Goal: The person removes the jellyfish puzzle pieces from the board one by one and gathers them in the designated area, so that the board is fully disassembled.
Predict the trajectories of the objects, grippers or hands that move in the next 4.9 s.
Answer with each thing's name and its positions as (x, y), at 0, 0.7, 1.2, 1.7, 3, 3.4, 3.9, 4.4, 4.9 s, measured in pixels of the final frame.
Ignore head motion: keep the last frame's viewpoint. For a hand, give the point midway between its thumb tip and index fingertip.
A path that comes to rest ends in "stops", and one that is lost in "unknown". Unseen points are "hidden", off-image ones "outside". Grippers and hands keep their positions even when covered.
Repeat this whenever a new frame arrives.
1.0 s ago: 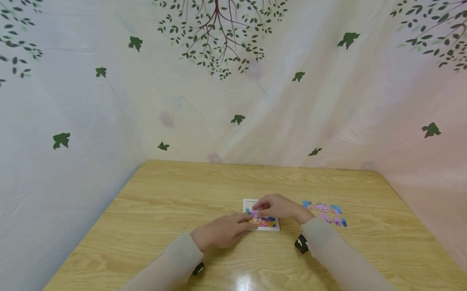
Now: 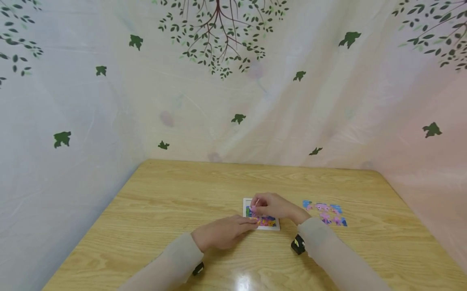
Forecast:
green and pink puzzle piece: (252, 211) (266, 208) (299, 212) (309, 215) stops
right hand: (254, 209) (267, 206) (300, 211) (309, 214) (304, 213) (282, 215) (273, 220) stops

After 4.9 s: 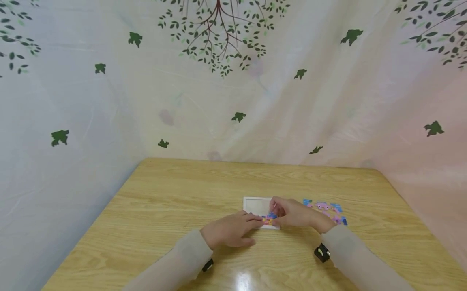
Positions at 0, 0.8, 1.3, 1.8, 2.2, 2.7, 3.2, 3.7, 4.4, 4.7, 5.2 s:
blue, purple and yellow corner puzzle piece: (271, 218) (293, 220) (327, 224) (349, 232) stops
right hand: (272, 217) (292, 217) (327, 221) (348, 228) (346, 231) (345, 229) (329, 221) (288, 218) (266, 220) stops

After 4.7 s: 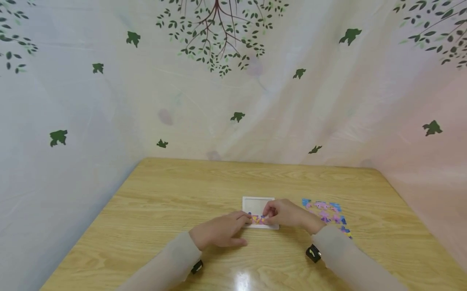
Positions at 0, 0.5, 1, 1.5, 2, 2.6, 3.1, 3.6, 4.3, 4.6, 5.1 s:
pink and orange edge puzzle piece: (260, 219) (260, 219) (260, 219) (260, 218) (262, 217) (277, 214) (311, 220) (332, 232) stops
right hand: (264, 219) (264, 220) (264, 221) (264, 220) (262, 220) (279, 219) (309, 218) (331, 229) (326, 229) (326, 229) (313, 220)

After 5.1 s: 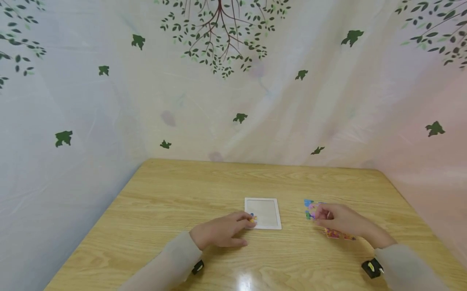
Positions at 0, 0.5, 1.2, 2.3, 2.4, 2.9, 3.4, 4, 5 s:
yellow and orange corner puzzle piece with blue tab: (252, 220) (252, 220) (252, 220) (252, 219) (252, 219) (260, 218) (289, 218) (314, 227) (313, 229)
right hand: (317, 221) (289, 218) (255, 216) (254, 216) (255, 215) (261, 213) (287, 214) (313, 221) (312, 225)

